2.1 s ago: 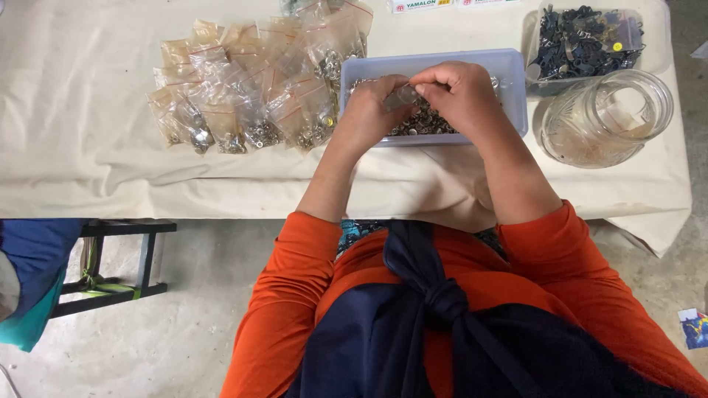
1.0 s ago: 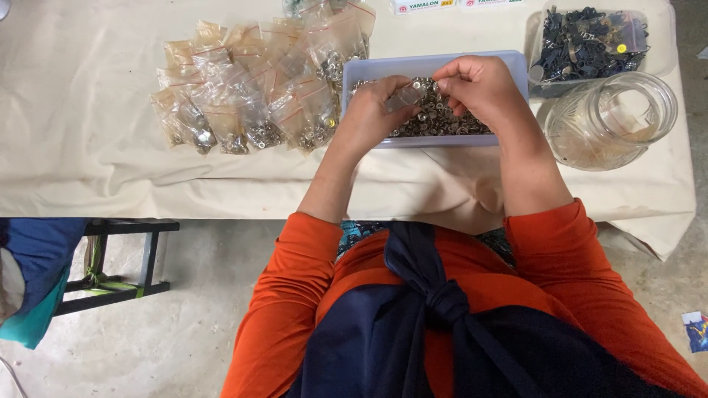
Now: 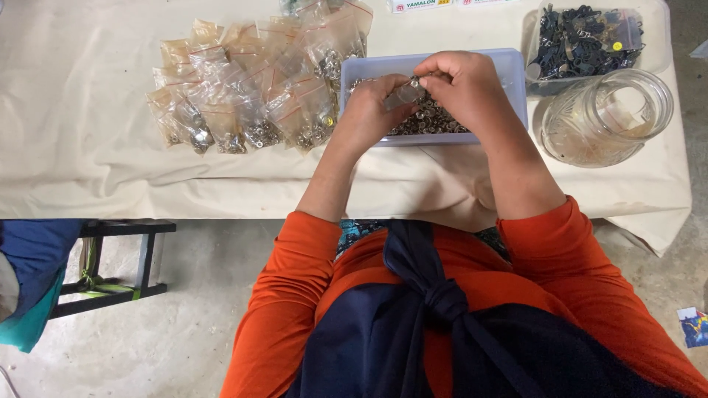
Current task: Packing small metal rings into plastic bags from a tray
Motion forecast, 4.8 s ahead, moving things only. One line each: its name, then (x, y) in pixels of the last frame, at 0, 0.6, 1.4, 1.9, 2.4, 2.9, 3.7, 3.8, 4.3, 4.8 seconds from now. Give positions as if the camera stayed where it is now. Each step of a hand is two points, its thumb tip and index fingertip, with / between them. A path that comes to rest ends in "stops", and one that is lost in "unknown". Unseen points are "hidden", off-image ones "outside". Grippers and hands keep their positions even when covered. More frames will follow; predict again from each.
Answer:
left hand: (415, 108)/(415, 84) (415, 107)/(409, 83) (416, 109)/(413, 84) (415, 109)/(417, 87) (410, 94)/(401, 67) (418, 109)/(411, 76) stops
right hand: (425, 80)/(416, 75) (441, 125)/(447, 113) (428, 74)/(424, 78) (415, 84)/(410, 83) (432, 122)/(431, 116) (449, 75)/(447, 75) (424, 88)/(415, 77) (422, 90)/(415, 78) (421, 77)/(415, 75) (436, 89)/(432, 84)

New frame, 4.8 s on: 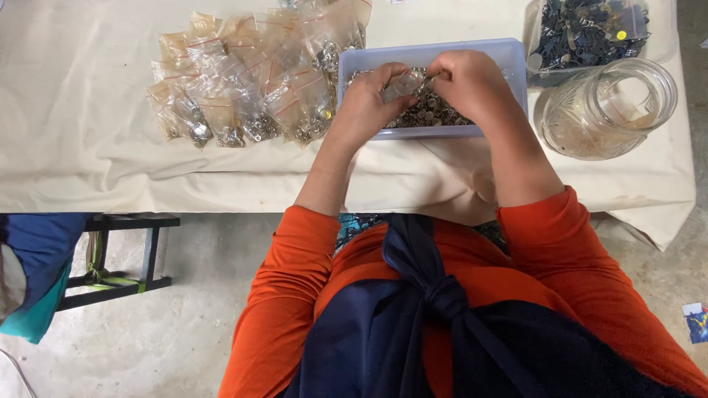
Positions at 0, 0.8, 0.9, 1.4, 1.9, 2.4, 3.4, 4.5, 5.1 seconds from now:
small clear zip bag of metal rings: (400, 86) (399, 86) (398, 86) (396, 89) (397, 89) (399, 89) (403, 80) (257, 130) (257, 117)
left hand: (414, 100)/(409, 73) (413, 102)/(408, 74) (413, 101)/(408, 74) (410, 103)/(410, 70) (412, 103)/(411, 74) (413, 104)/(412, 75) (414, 102)/(424, 78) (268, 138)/(250, 145) (265, 131)/(243, 121)
right hand: (435, 81)/(431, 75) (445, 70)/(430, 60) (444, 69)/(432, 51) (422, 82)/(405, 70) (424, 76)/(404, 71) (430, 72)/(410, 78) (411, 76)/(413, 55) (480, 118)/(475, 102) (620, 85)/(617, 76)

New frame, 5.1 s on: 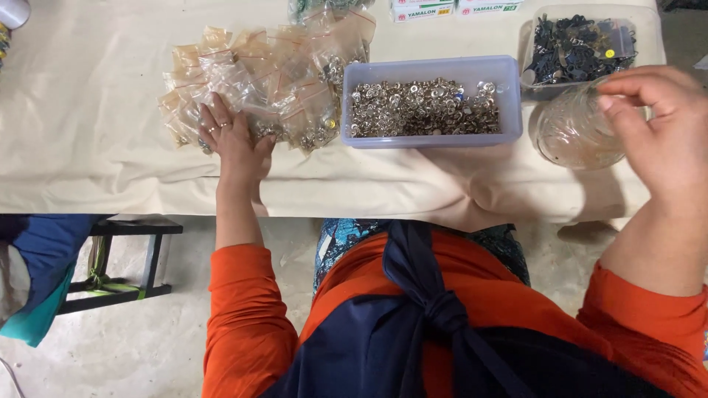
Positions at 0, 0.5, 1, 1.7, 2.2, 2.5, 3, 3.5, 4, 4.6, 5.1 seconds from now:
small clear zip bag with red seal: hidden hidden hidden (625, 89) (450, 149) (431, 134) (433, 152) (443, 166) (426, 156) (425, 180) (418, 219)
left hand: (272, 136)/(251, 127) (271, 139)/(226, 96) (315, 130)/(280, 76) (399, 148)/(386, 91) (432, 144)/(447, 130) (406, 124)/(417, 125) (433, 169)/(427, 112) (449, 192)/(448, 133) (432, 189)/(428, 135) (428, 190)/(442, 147) (423, 212)/(439, 193)
right hand: (605, 96)/(603, 88) (604, 119)/(579, 118) (599, 116)/(591, 134) (668, 69)/(683, 62) (459, 141)/(457, 137) (491, 133)/(446, 134) (447, 161)/(454, 158) (433, 159)/(448, 169) (440, 155)/(432, 144) (430, 167)/(427, 167) (431, 195)/(418, 196)

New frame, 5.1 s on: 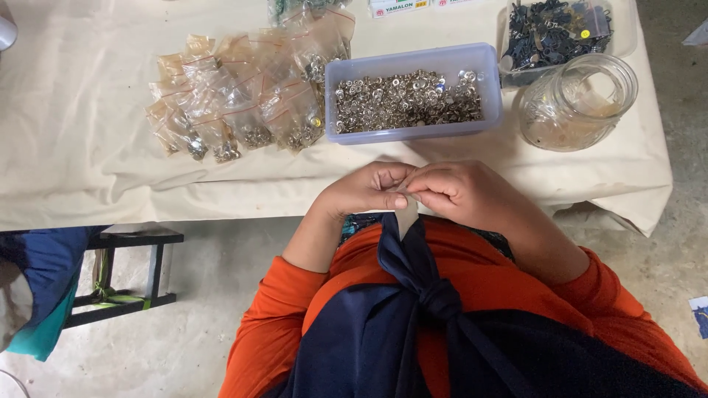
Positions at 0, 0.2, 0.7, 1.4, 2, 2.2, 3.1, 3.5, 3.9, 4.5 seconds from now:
small clear zip bag with red seal: (406, 212) (403, 218) (404, 218) (399, 202) (371, 77) (375, 84) (378, 94) stops
left hand: (410, 205)/(426, 185) (409, 216)/(429, 197) (408, 227)/(434, 201) (404, 219)/(421, 197) (383, 83)/(373, 60) (391, 93)/(376, 65) (396, 102)/(382, 78) stops
right hand: (417, 188)/(404, 189) (418, 212)/(401, 201) (416, 217)/(413, 227) (412, 207)/(416, 219) (397, 126)/(380, 105) (404, 120)/(397, 122) (419, 65)/(413, 60) (400, 66)/(392, 66) stops

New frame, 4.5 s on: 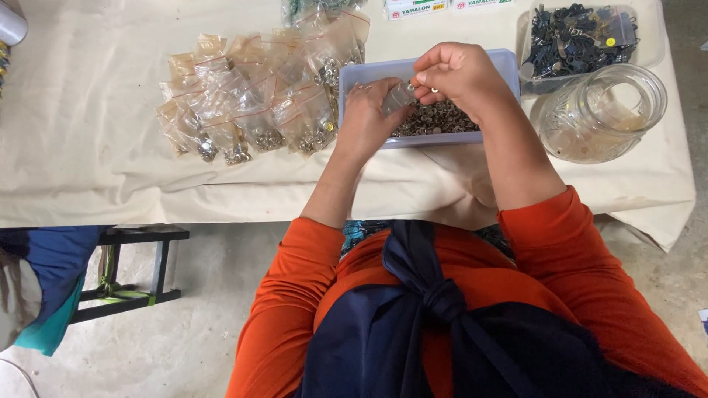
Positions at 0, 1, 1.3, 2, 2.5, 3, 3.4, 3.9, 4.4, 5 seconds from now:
right hand: (419, 75)/(414, 71) (422, 84)/(406, 71) (424, 75)/(417, 66) (434, 116)/(432, 80) (439, 84)/(434, 88) (438, 76)/(433, 72) (407, 91)/(407, 88) (425, 80)/(416, 76) (433, 82)/(411, 83) (439, 102)/(428, 101)

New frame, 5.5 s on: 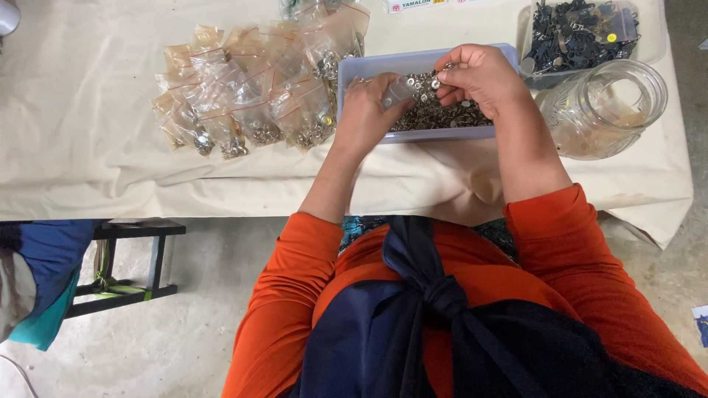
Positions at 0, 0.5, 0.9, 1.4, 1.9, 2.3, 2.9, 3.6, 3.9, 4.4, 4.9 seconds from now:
right hand: (438, 76)/(435, 68) (430, 68)/(424, 62) (431, 64)/(429, 60) (418, 74)/(407, 71) (417, 70)/(414, 64) (425, 75)/(413, 71) (421, 80)/(404, 72) (422, 75)/(407, 77) (416, 127)/(405, 107) (436, 83)/(434, 74) (443, 72)/(436, 64)

